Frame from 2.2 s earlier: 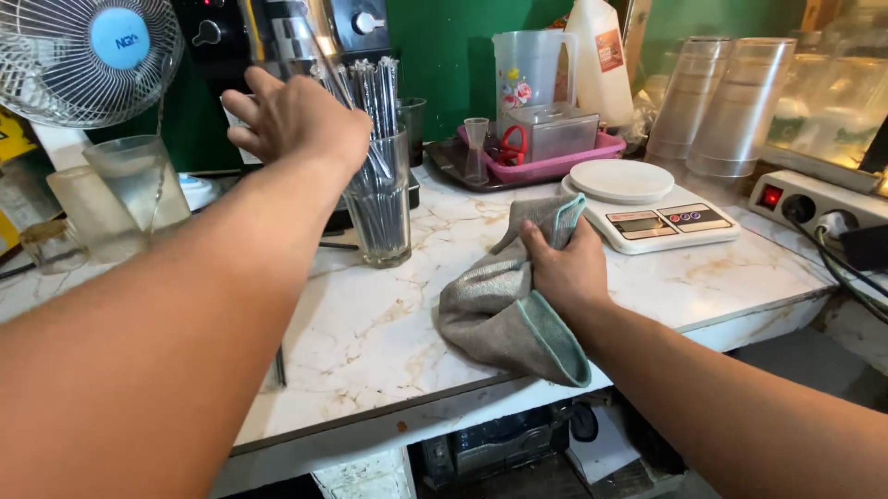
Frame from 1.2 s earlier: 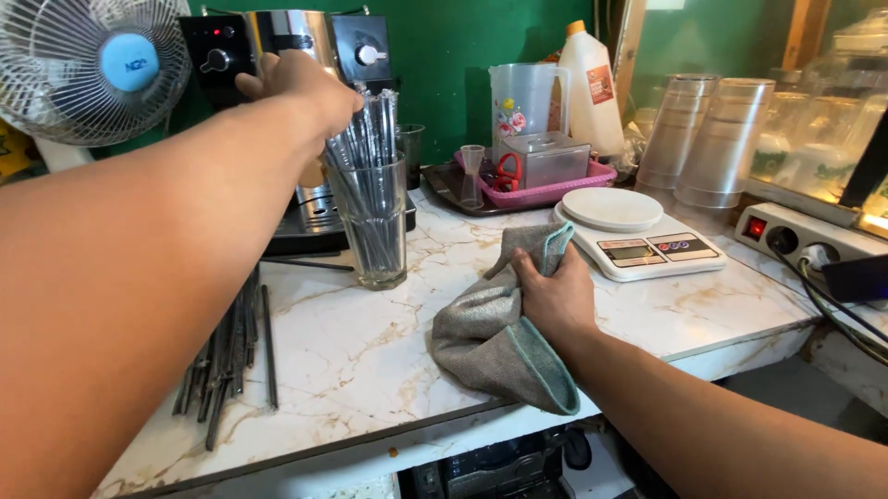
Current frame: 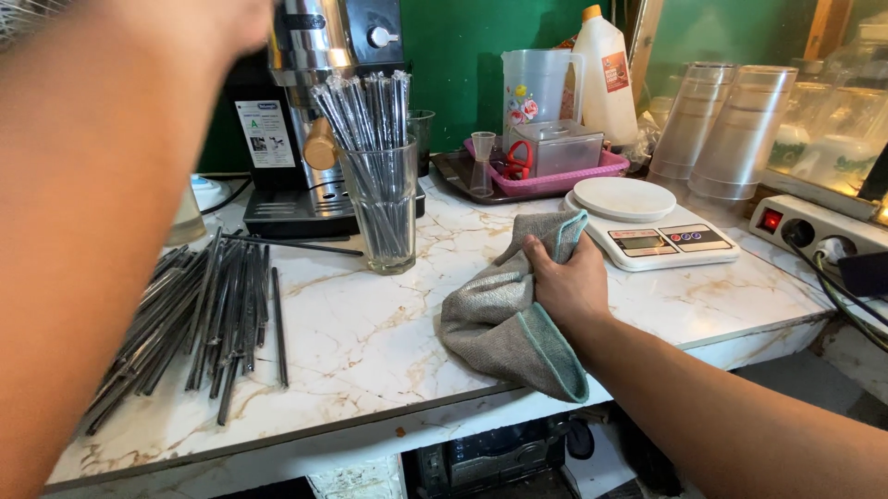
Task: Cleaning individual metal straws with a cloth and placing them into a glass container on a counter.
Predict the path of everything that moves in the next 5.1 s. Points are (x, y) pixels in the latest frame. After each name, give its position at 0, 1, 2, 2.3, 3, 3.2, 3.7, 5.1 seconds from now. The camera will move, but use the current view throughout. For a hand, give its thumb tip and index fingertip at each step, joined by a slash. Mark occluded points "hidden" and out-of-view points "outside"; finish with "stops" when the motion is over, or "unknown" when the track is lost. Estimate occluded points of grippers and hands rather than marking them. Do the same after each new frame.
grey cloth with teal edge: (508, 313) (511, 324) (478, 334) (480, 339) (479, 340) (478, 343) (483, 339) (511, 306)
metal straw: (334, 30) (360, 23) (350, 71) (359, 83) (377, 108) (375, 141) hidden hidden
metal straw: (279, 326) (279, 326) (279, 326) (279, 326) (279, 326) (279, 326) (279, 326) (406, 290)
left hand: (336, 2)/(328, 8) (352, 89)/(343, 68) (378, 149)/(356, 143) (388, 148)/(366, 147) (384, 143)/(362, 143) (377, 144)/(356, 138) (360, 105)/(353, 103) (419, 281)/(418, 288)
right hand: (526, 238)/(536, 244) (523, 244)/(541, 248) (444, 296)/(460, 235) (442, 296)/(467, 235) (440, 299)/(467, 234) (440, 299)/(468, 234) (446, 297)/(472, 232) (505, 251)/(517, 224)

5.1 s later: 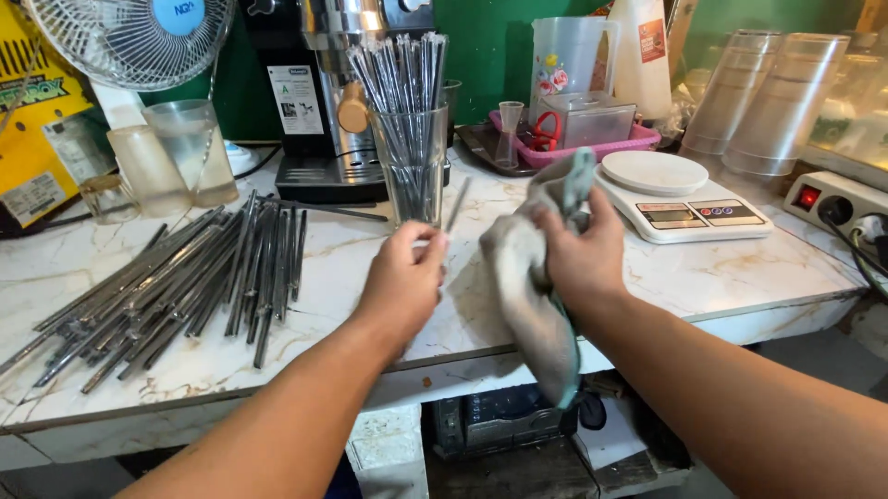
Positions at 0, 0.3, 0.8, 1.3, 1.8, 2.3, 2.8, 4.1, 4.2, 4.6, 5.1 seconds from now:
grey cloth with teal edge: (534, 270) (524, 272) (516, 265) (543, 264) (544, 269) (539, 272) (534, 273) (538, 283) (542, 280) (535, 276) (547, 274)
metal straw: (441, 236) (502, 223) (514, 218) (515, 206) (517, 193) (552, 210) (532, 206) (527, 234) (534, 231) (516, 230) (520, 231)
left hand: (447, 242)/(444, 249) (507, 217)/(521, 209) (500, 239)/(518, 246) (511, 256)/(525, 262) (491, 241)/(503, 247) (508, 261)/(521, 267) (496, 252)/(513, 256) (508, 276)/(513, 260) stops
right hand: (532, 216)/(545, 190) (529, 181)/(500, 208) (546, 189)/(524, 193) (549, 205)/(523, 206) (581, 175)/(543, 189) (552, 200)/(532, 213) (533, 212)/(528, 221) (527, 225)/(526, 232) (532, 216)/(526, 229) (523, 219)/(523, 226) (529, 210)/(512, 236)

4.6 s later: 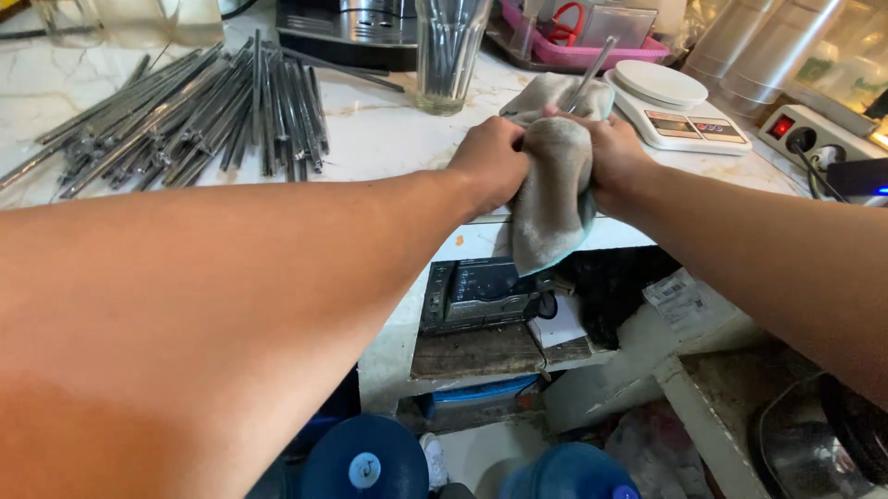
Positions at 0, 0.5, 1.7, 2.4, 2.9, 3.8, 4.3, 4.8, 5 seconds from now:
grey cloth with teal edge: (552, 169) (566, 167) (564, 214) (661, 148) (531, 209) (575, 194) (567, 191) (560, 196) (556, 194)
metal straw: (566, 104) (572, 105) (491, 132) (515, 121) (462, 105) outside outside hidden hidden
left hand: (525, 158)/(534, 154) (528, 162)/(538, 153) (494, 90)/(513, 98) (455, 96)/(462, 100) (469, 108)/(471, 103) outside outside outside (345, 35)/(339, 43)
right hand: (553, 103)/(547, 113) (560, 94)/(535, 123) (494, 145)/(495, 164) (709, 40)/(690, 52) (494, 131)/(511, 120) (532, 114)/(541, 104) (533, 122)/(545, 101) stops

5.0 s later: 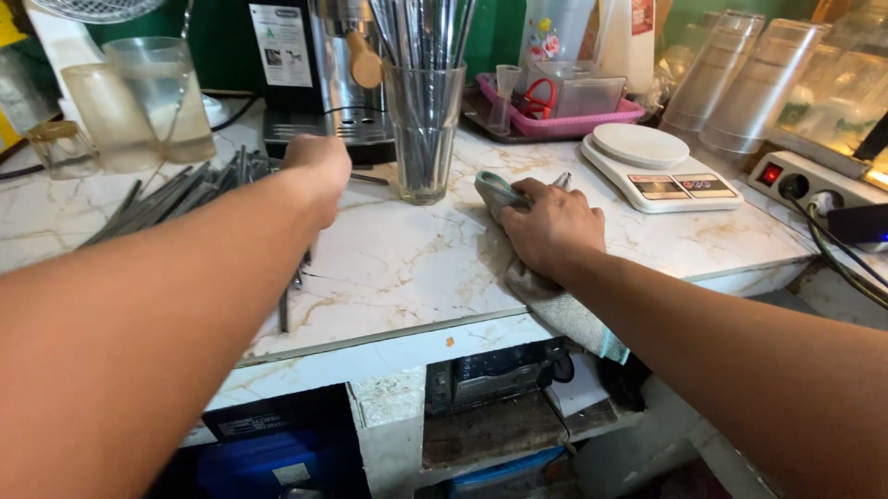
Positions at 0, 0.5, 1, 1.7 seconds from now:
grey cloth with teal edge: (544, 277) (547, 279) (567, 294) (544, 252)
metal straw: (333, 171) (291, 127) (491, 216) hidden
left hand: (326, 145)/(321, 151) (309, 124)/(300, 130) (481, 234)/(480, 224) (506, 227)/(517, 222)
right hand: (507, 213)/(519, 189) (509, 212)/(520, 188) (523, 266)/(534, 206) (546, 161)/(520, 178)

